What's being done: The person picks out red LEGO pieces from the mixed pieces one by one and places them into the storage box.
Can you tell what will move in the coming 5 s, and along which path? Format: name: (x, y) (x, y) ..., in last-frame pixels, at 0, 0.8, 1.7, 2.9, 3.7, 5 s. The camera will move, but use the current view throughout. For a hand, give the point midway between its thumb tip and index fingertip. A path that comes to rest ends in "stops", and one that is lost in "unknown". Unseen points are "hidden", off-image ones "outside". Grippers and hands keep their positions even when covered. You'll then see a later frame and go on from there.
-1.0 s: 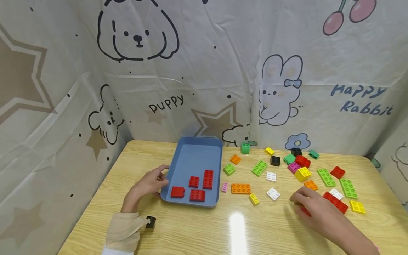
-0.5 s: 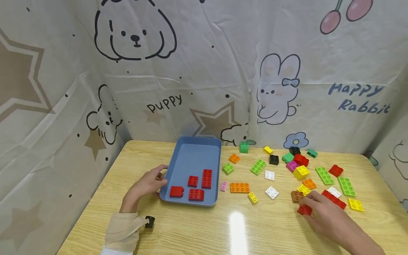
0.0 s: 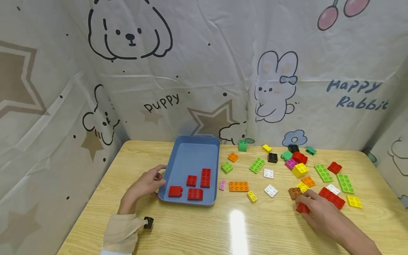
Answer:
small square red brick: (303, 208) (304, 206) (283, 193) (242, 180) (205, 172) (180, 176)
right hand: (289, 207) (288, 206) (271, 192) (234, 180) (199, 173) (175, 175)

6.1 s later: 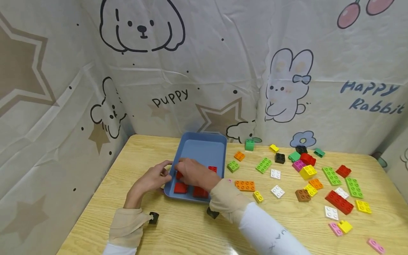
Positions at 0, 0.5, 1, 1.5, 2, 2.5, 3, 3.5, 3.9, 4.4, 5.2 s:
long red brick: (340, 202) (340, 202) (340, 202) (340, 202) (340, 202) (340, 202) (340, 202) (341, 202) (340, 201) (341, 200) (331, 188)
right hand: (175, 175) (191, 168) (223, 176) (256, 178) (281, 178) (309, 180) (325, 189) (324, 194) (322, 194) (324, 192) (313, 183)

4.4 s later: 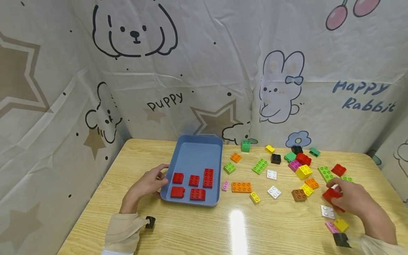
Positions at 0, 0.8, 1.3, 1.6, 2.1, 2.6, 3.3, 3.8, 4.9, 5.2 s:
long red brick: (334, 199) (323, 186) (308, 179) (297, 176) (274, 173) (251, 168) (214, 166) (198, 161) (186, 164) (186, 165)
right hand: (320, 191) (309, 183) (292, 174) (281, 170) (260, 169) (240, 166) (206, 164) (192, 161) (181, 162) (180, 164)

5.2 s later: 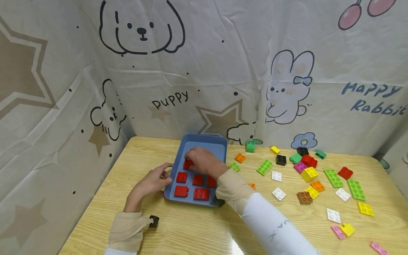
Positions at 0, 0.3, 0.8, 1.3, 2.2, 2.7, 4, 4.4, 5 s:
right hand: (184, 163) (184, 162) (192, 155) (215, 148) (270, 150) (297, 155) (301, 159) (302, 157) (298, 153)

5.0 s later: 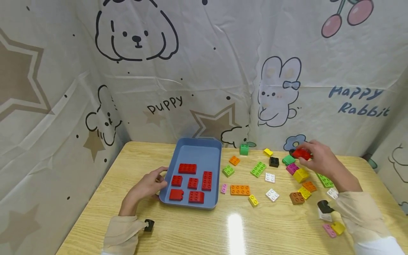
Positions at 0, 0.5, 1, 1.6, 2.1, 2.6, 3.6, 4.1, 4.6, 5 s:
red brick with rounded end: (302, 154) (291, 155) (276, 160) (253, 163) (234, 161) (216, 158) (205, 163) (206, 165) stops
right hand: (290, 154) (279, 156) (265, 159) (243, 164) (227, 161) (210, 158) (199, 162) (200, 164) (214, 159) (241, 152)

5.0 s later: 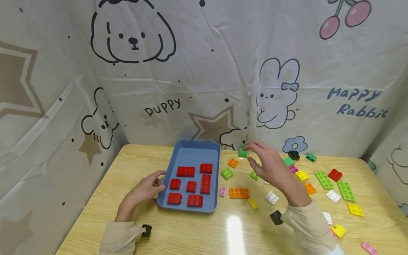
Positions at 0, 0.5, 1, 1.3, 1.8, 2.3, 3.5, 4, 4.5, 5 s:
small square red brick: (335, 175) (335, 175) (335, 175) (335, 175) (335, 175) (337, 172) (299, 168) (275, 170) (255, 169) (241, 164)
right hand: (240, 154) (282, 155) (312, 164) (320, 170) (323, 174) (323, 172) (284, 166) (262, 166) (244, 166) (231, 162)

